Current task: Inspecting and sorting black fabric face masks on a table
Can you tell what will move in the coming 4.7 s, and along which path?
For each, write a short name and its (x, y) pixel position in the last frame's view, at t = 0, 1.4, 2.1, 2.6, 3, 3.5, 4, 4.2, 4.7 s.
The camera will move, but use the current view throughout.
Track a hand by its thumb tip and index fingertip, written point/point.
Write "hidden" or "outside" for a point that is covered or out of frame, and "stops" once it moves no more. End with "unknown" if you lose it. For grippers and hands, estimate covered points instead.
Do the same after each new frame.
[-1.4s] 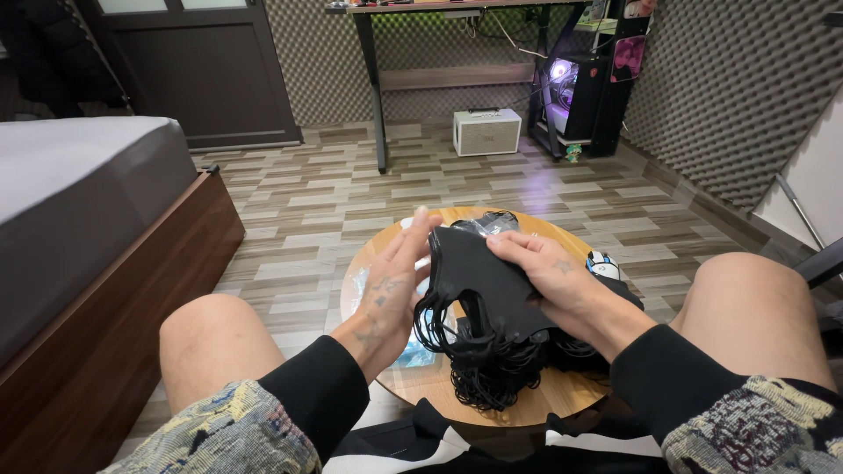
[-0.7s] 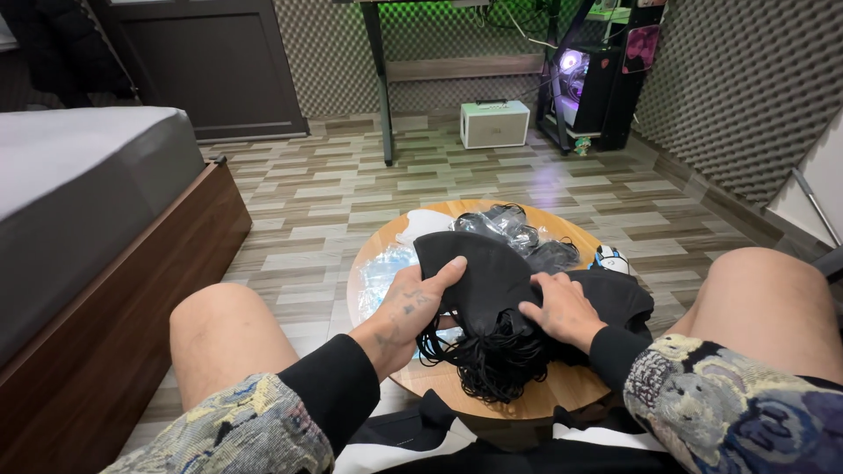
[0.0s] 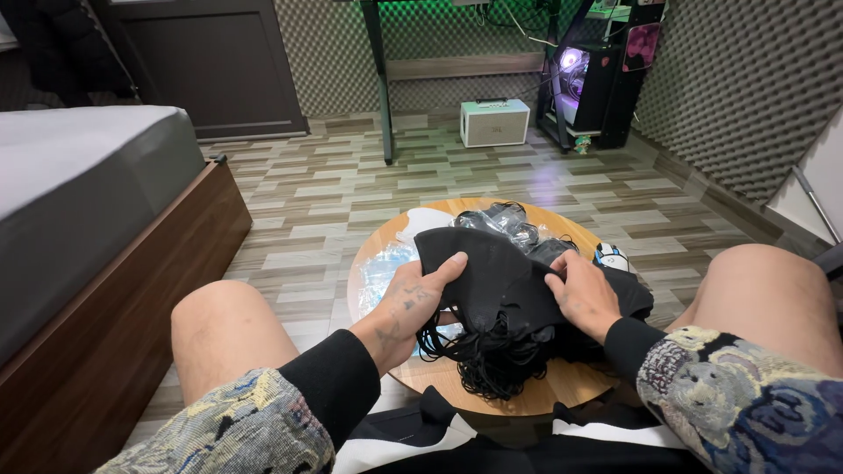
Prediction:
stack of black face masks: (470, 271) (448, 257) (473, 275) (481, 282) (479, 276) (479, 278) (466, 272) stops
black face mask: (529, 292) (542, 259) (481, 274) hidden hidden hidden hidden hidden hidden
left hand: (471, 250)/(471, 272) (440, 248)/(452, 262) (436, 209)/(469, 266) (465, 228)/(481, 262) (440, 215)/(453, 219) (477, 253)/(479, 273) (457, 254)/(459, 272) stops
right hand: (548, 277)/(554, 272) (554, 219)/(544, 220) (480, 250)/(488, 244) (494, 245)/(490, 248) (492, 246)/(483, 254) (497, 239)/(488, 252) (532, 299)/(547, 276) (532, 306)/(549, 279) (547, 283)/(554, 278)

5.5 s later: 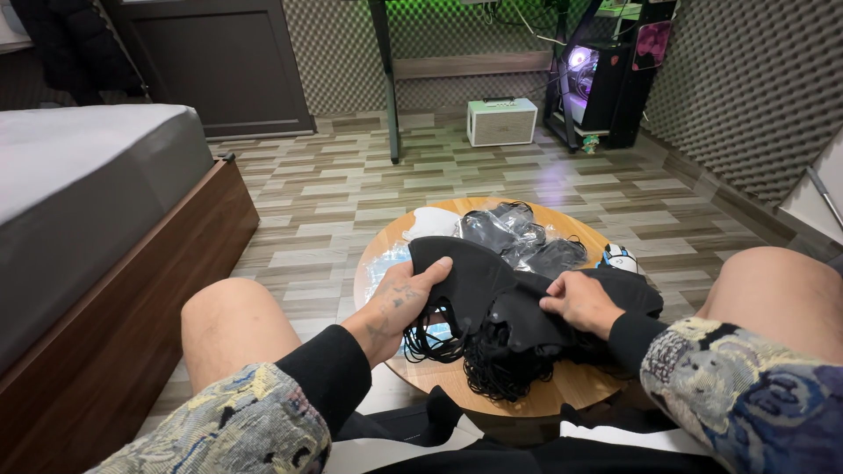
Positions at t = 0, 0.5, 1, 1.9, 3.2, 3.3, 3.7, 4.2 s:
stack of black face masks: (461, 276) (458, 276) (439, 255) (486, 268) (470, 269) stops
black face mask: (529, 311) (547, 285) (516, 280) (494, 268) hidden hidden hidden hidden
left hand: (453, 260)/(455, 277) (452, 258)/(453, 278) (453, 250)/(454, 272) (479, 231)/(489, 266) (469, 253)/(469, 272) (467, 251)/(467, 267) (463, 255)/(463, 273) (462, 255)/(461, 272)
right hand: (540, 305)/(549, 296) (563, 250)/(562, 242) (532, 238)/(521, 236) (495, 228)/(491, 235) (523, 247)/(520, 259) (524, 275)/(526, 270) (536, 317)/(545, 296) (548, 294)/(558, 277)

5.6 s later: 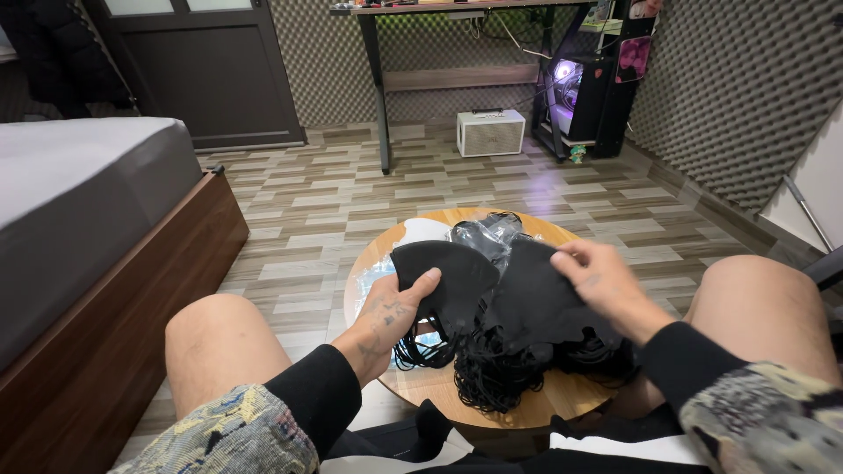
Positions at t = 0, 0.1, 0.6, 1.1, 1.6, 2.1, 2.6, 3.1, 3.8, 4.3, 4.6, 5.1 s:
stack of black face masks: (445, 279) (443, 276) (431, 272) (473, 286) (485, 277) (475, 291) (473, 292) (465, 284) (463, 285) (439, 286) (440, 286) (449, 288)
black face mask: (543, 292) (551, 290) (478, 289) (481, 286) hidden hidden hidden hidden hidden hidden hidden hidden
black face mask: hidden hidden hidden hidden hidden hidden hidden (520, 324) (523, 324) (551, 295) (536, 313) (472, 291)
left hand: (445, 264)/(444, 284) (443, 262)/(442, 281) (459, 271)/(456, 298) (457, 232)/(468, 270) (447, 224)/(463, 237) (438, 235)/(453, 239) (476, 280)/(475, 296) (461, 273)/(461, 288) (460, 276)/(459, 289) (437, 278)/(436, 291) (437, 281)/(435, 294) (465, 268)/(466, 289)
right hand: (556, 259)/(551, 254) (570, 250)/(563, 246) (484, 265)/(493, 258) (485, 257)/(495, 246) (500, 240)/(499, 264) (489, 253)/(480, 274) (482, 248)/(476, 271) (518, 318)/(521, 313) (534, 313)/(540, 304) (555, 259)/(556, 256) (525, 277)/(521, 281) (474, 260)/(483, 252)

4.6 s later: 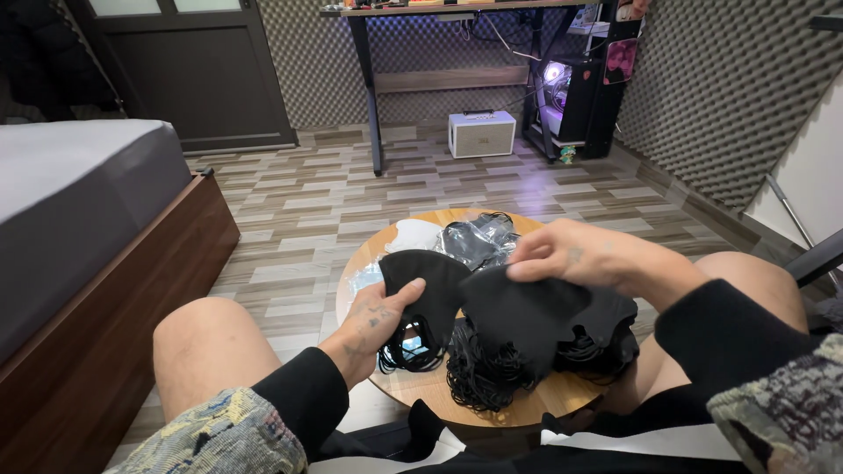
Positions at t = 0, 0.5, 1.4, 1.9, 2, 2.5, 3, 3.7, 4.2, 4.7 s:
stack of black face masks: (429, 286) (438, 287) (466, 277) (461, 279) (465, 278) (449, 279) (454, 280) (452, 280) (439, 276) (429, 267)
black face mask: (524, 311) (461, 289) hidden hidden hidden hidden hidden hidden hidden hidden
black face mask: hidden (516, 322) (516, 322) (516, 322) (516, 322) (516, 322) (516, 322) (520, 306) (558, 331) (475, 300)
left hand: (427, 281)/(425, 293) (453, 266)/(456, 288) (414, 226)/(419, 225) (409, 222)/(425, 228) (440, 230)/(453, 251) (443, 267)/(445, 283) (446, 268)/(447, 283) (444, 272)/(444, 284) (432, 268)/(435, 282) (456, 274)/(460, 287)
right hand: (513, 275)/(509, 279) (463, 259)/(472, 252) (481, 241)/(472, 256) (476, 245)/(466, 263) (473, 242)/(466, 260) (495, 252)/(494, 265) (519, 328)/(517, 304) (515, 280)/(513, 278) (534, 296)/(526, 296) (473, 273)/(485, 267)

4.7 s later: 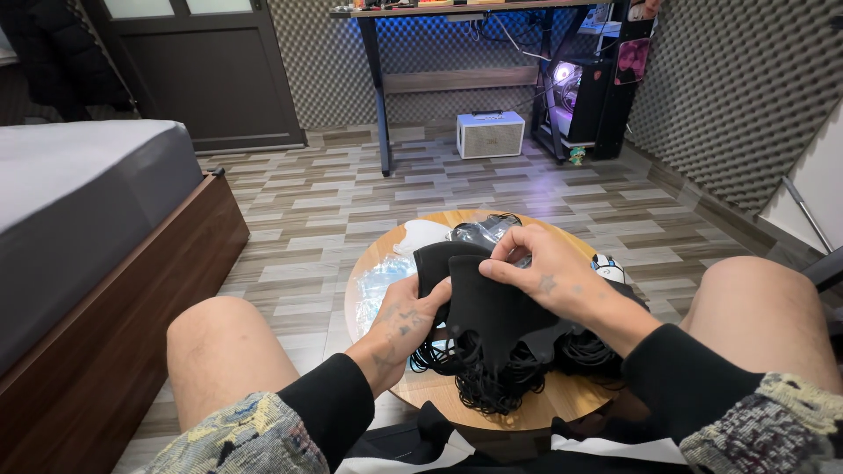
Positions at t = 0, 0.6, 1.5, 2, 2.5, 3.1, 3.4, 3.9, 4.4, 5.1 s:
stack of black face masks: (439, 267) (472, 294) (475, 294) (479, 295) (481, 293) (472, 283) (470, 283) (469, 284) (466, 283) (433, 265)
black face mask: hidden hidden hidden hidden hidden (522, 324) (522, 324) (525, 322) (540, 304) (513, 293)
left hand: (466, 274)/(469, 288) (451, 239)/(473, 277) (438, 242)/(448, 237) (438, 237)/(457, 239) (486, 283)/(482, 299) (465, 275)/(462, 289) (463, 277)/(459, 291) (464, 278)/(461, 292) (459, 274)/(455, 289) (441, 269)/(445, 278)
right hand: (483, 274)/(495, 268) (479, 266)/(491, 260) (493, 261)/(482, 272) (485, 256)/(480, 279) (485, 252)/(482, 264) (516, 304)/(528, 292) (524, 327)/(535, 300) (538, 310)/(546, 302) (554, 274)/(547, 271) (529, 250)/(529, 262)

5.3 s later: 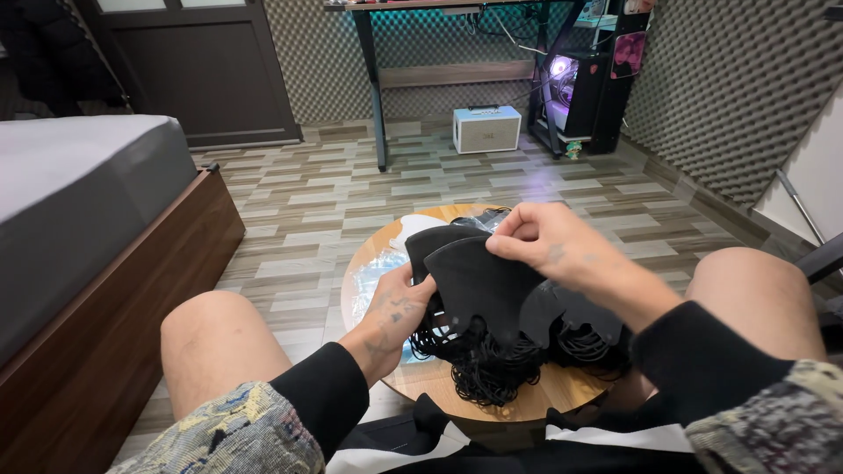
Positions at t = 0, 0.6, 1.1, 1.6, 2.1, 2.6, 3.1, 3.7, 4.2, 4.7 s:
stack of black face masks: (428, 250) (471, 278) (478, 273) (475, 285) (480, 268) (518, 283) (520, 286) (515, 278) (515, 295) (544, 237)
clear plastic bag: hidden hidden hidden hidden (399, 301) (399, 301) (405, 305) (453, 252) (450, 278) (474, 291)
left hand: (458, 259)/(456, 280) (446, 218)/(454, 264) (452, 216)/(437, 230) (433, 229)/(449, 233) (464, 257)/(445, 249) (376, 339)/(355, 327) (387, 315)/(368, 311) (435, 240)/(438, 238) (439, 243)/(435, 256) (457, 282)/(451, 274)
right hand: (491, 245)/(495, 244) (485, 247)/(497, 248) (495, 238)/(490, 236) (484, 248)/(480, 264) (485, 259)/(485, 270) (523, 278)/(531, 289) (528, 281)/(536, 294) (529, 273)/(521, 291) (521, 292)/(521, 291) (549, 238)/(545, 223)

